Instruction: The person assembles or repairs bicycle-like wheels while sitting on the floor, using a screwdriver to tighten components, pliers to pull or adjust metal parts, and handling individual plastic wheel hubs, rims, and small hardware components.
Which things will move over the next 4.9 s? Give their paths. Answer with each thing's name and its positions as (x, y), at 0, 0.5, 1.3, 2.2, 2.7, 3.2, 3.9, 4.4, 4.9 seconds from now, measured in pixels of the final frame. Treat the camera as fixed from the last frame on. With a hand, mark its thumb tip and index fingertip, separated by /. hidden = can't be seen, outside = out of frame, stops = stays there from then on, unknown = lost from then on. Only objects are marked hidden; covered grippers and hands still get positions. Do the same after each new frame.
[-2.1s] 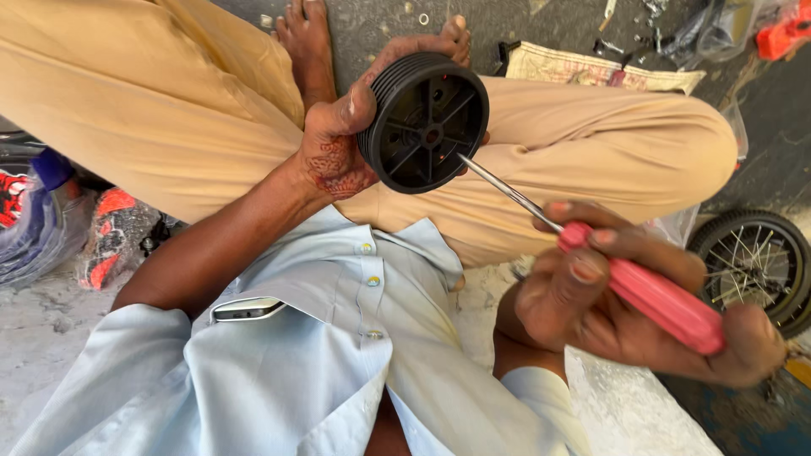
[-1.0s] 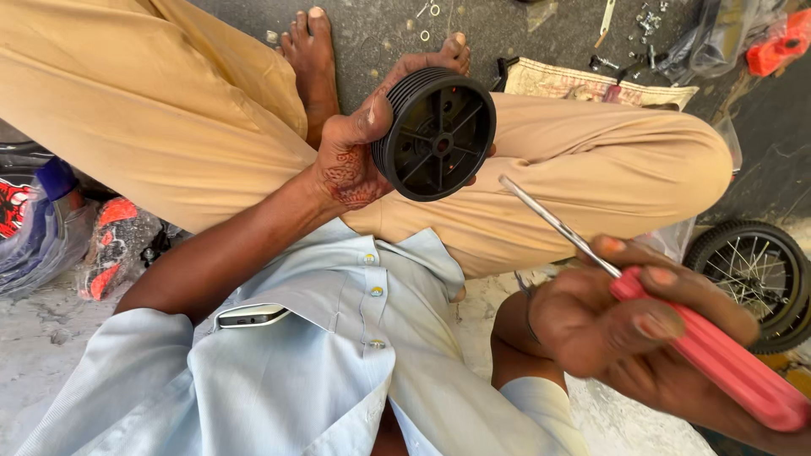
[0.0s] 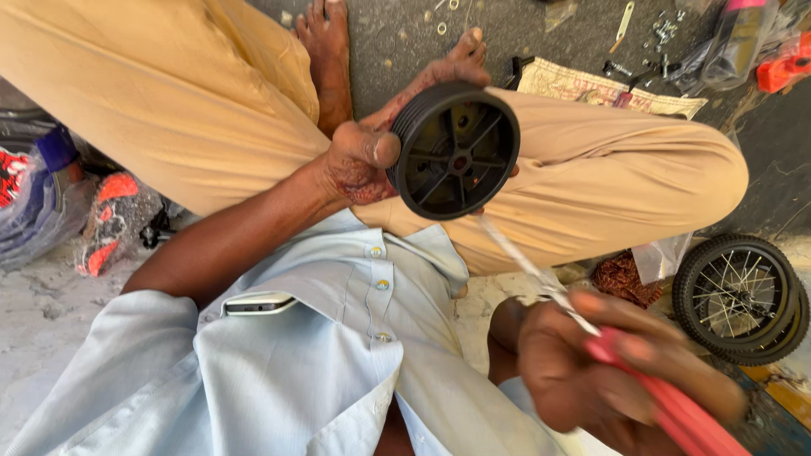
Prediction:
black plastic training wheel: (454, 151) (452, 144) (457, 149) (501, 83) (645, 16) outside outside hidden hidden
pink-handled screwdriver: (615, 348) (608, 295) (611, 303) (550, 88) (570, 120) (552, 107) (578, 64) (540, 1) outside
orange three-spoke hub cap: hidden hidden hidden (477, 55) (613, 13) (604, 1) outside outside outside
left hand: (384, 157)/(482, 71) (385, 151)/(474, 71) (400, 178)/(479, 78) (535, 28)/(547, 16) outside outside outside unknown
right hand: (576, 342)/(639, 315) (605, 272)/(653, 261) (566, 237)/(688, 245) (474, 169)/outside (675, 80)/outside (696, 59)/outside outside outside outside

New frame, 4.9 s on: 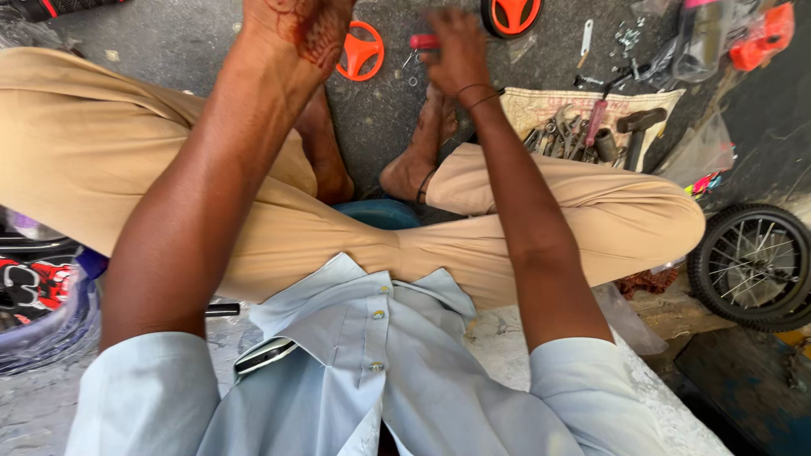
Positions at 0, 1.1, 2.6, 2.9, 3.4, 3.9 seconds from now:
black plastic training wheel: hidden outside hidden outside (497, 46) (517, 64)
pink-handled screwdriver: (433, 42) (419, 70) (419, 70) (419, 70) hidden hidden
black slotted metal bracket with axle: hidden (480, 97) hidden (328, 150) (342, 185) (345, 197)
small metal washer: (418, 68) (418, 68) (418, 68) (440, 64) (529, 46) hidden
right hand: (442, 52)/(431, 23) (500, 77)/(489, 67) (417, 79)/(418, 63) (412, 74)/(412, 56) (546, 35)/(552, 30) (527, 80)/(535, 68)

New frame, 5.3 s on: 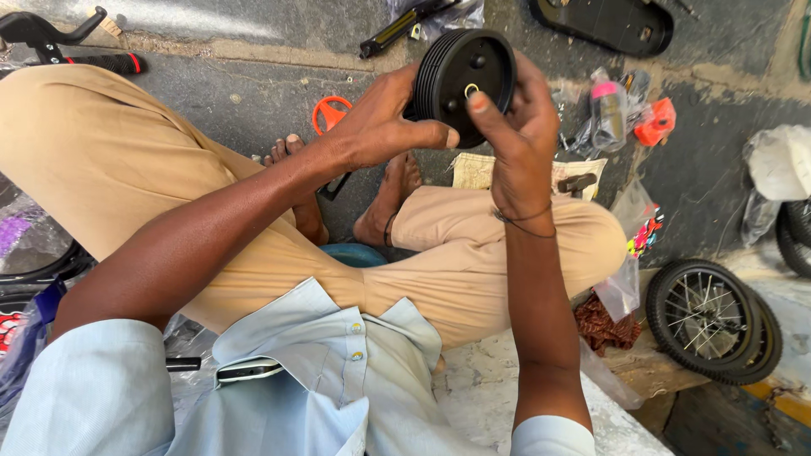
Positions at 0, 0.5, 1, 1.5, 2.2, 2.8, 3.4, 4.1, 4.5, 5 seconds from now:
black plastic training wheel: (465, 86) (434, 72) (433, 75) (426, 85) (424, 84) (422, 52) (419, 10) (441, 65) (436, 72) (437, 87)
black slotted metal bracket with axle: (336, 185) (338, 181) (340, 177) (342, 172) (359, 151) (319, 145) (323, 156) (345, 184) (344, 187) (322, 193)
small metal washer: (471, 91) (455, 88) (440, 86) (426, 84) (424, 80) (423, 46) (422, 3) hidden hidden hidden
metal cotter pin: (370, 124) (370, 124) (370, 124) (370, 124) (370, 124) (370, 124) (392, 111) (454, 75) (454, 78) (451, 88)
left hand: (450, 140)/(455, 95) (431, 77)/(433, 58) (434, 83)/(433, 68) (426, 69)/(424, 74) (410, 68)/(406, 79) (405, 26)/(401, 40) (437, 71)/(423, 24) (436, 83)/(420, 107) (433, 76)/(420, 109) (442, 100)/(395, 122)
right hand: (481, 99)/(508, 49) (443, 92)/(469, 34) (446, 96)/(468, 41) (438, 88)/(447, 58) (439, 83)/(444, 66) (420, 59)/(424, 58) (386, 117)/(387, 103) (473, 75)/(477, 62) (463, 87)/(471, 68) (440, 102)/(457, 66)

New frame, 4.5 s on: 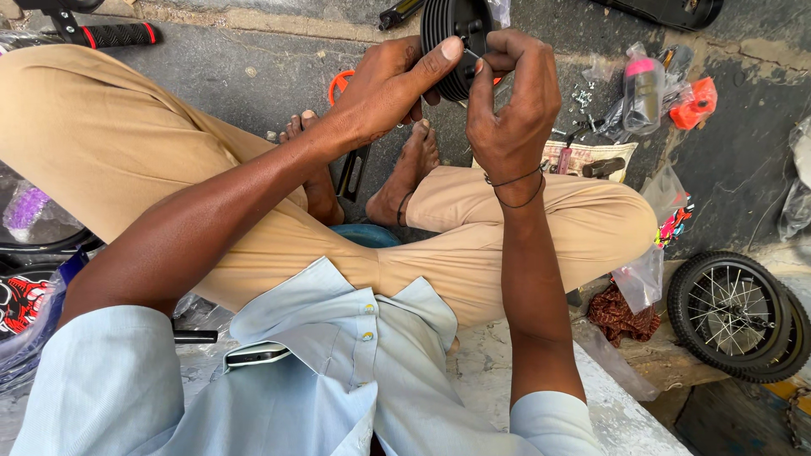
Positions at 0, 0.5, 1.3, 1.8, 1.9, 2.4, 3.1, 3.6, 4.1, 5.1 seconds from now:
black plastic training wheel: (456, 44) (458, 61) (448, 54) (446, 56) (447, 54) (441, 51) (443, 51) (441, 54) (443, 60) (415, 62)
black slotted metal bracket with axle: (354, 168) (332, 173) (334, 169) (335, 169) (337, 169) (338, 167) (346, 168) (346, 170) (340, 172) (356, 115)
metal cotter pin: (473, 53) (463, 64) (451, 79) (487, 51) (494, 45) (472, 56) (464, 57) (458, 62) hidden hidden
left hand: (451, 50)/(437, 85) (462, 76)/(412, 98) (448, 56)/(414, 94) (448, 60)/(413, 94) (442, 52)/(415, 92) (438, 44)/(409, 97) (433, 42)/(417, 98) (436, 49)/(414, 100) (440, 59)/(415, 103) (396, 75)/(391, 72)
right hand: (485, 62)/(494, 40) (460, 78)/(481, 38) (460, 89)/(468, 54) (461, 71)/(472, 42) (491, 59)/(495, 38) (478, 60)/(477, 46) (479, 56)/(483, 42) (464, 66)/(480, 50) (451, 79)/(467, 46) (647, 209)/(650, 211)

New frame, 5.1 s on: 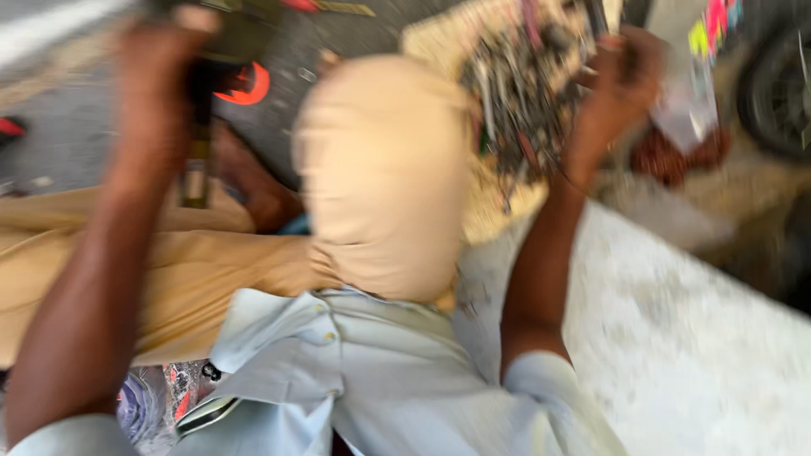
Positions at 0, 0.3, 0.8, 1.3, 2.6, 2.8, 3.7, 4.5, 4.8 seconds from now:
black plastic training wheel: (222, 25) (131, 10) (197, 92) (193, 147) (234, 137) (218, 124) (239, 128) (268, 125) (272, 127)
black slotted metal bracket with axle: (199, 127) (145, 140) hidden hidden (90, 230) (62, 226) (83, 223) (135, 214) (131, 214)
small metal washer: hidden outside (201, 99) (196, 153) hidden hidden hidden hidden hidden
metal cotter pin: hidden hidden (205, 90) (199, 146) (246, 146) hidden hidden (276, 126) (251, 123)
pink-handled pliers: hidden (478, 92) (530, 120) (397, 122) (308, 190) (337, 200) (325, 190) (345, 148) (329, 172)
left hand: (206, 57)/(207, 53) (122, 67)/(98, 51) (202, 131)/(196, 92) (136, 184)/(187, 104) (234, 177)/(216, 158) (225, 165)/(188, 156) (246, 165)/(209, 159) (255, 150)/(243, 140) (262, 153)/(245, 141)
right hand: (615, 41)/(622, 40) (486, 114)/(486, 113) (532, 99)/(540, 91) (378, 169)/(392, 137) (337, 234)/(340, 223) (365, 234)/(363, 224) (360, 229)/(375, 225) (405, 167)/(387, 135) (393, 194)/(396, 166)

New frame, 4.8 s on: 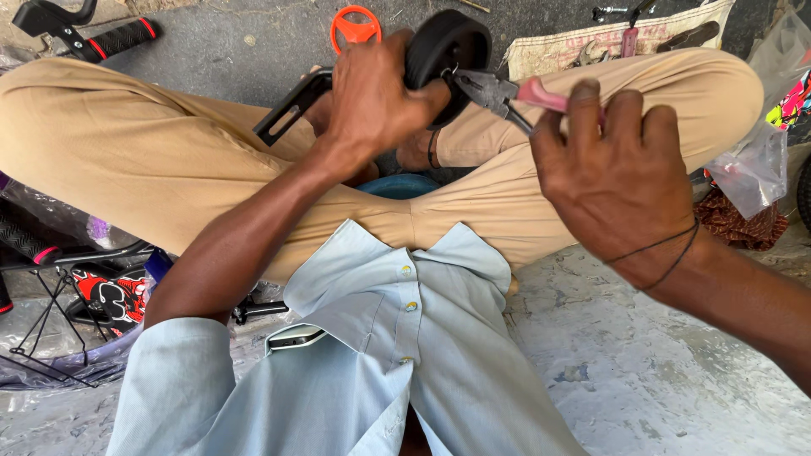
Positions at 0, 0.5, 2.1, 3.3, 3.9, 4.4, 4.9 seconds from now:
black plastic training wheel: (447, 63) (431, 23) (463, 89) hidden outside outside outside
orange three-spoke hub cap: (356, 29) (356, 29) (356, 29) (356, 29) outside outside outside
black slotted metal bracket with axle: (294, 105) (287, 96) (313, 65) hidden (208, 70) (238, 80) (238, 75)
metal cotter pin: (448, 46) (440, 8) hidden hidden outside hidden hidden
pink-handled pliers: (522, 101) (504, 153) (497, 193) (458, 66) stops
left hand: (431, 83)/(413, 71) (426, 35)/outside (454, 165)/(444, 63) unknown
right hand: (560, 144)/(571, 118) (504, 262)/(477, 212) (572, 300)/(464, 213) (402, 24)/(392, 2) outside (432, 18)/outside (441, 6)/outside

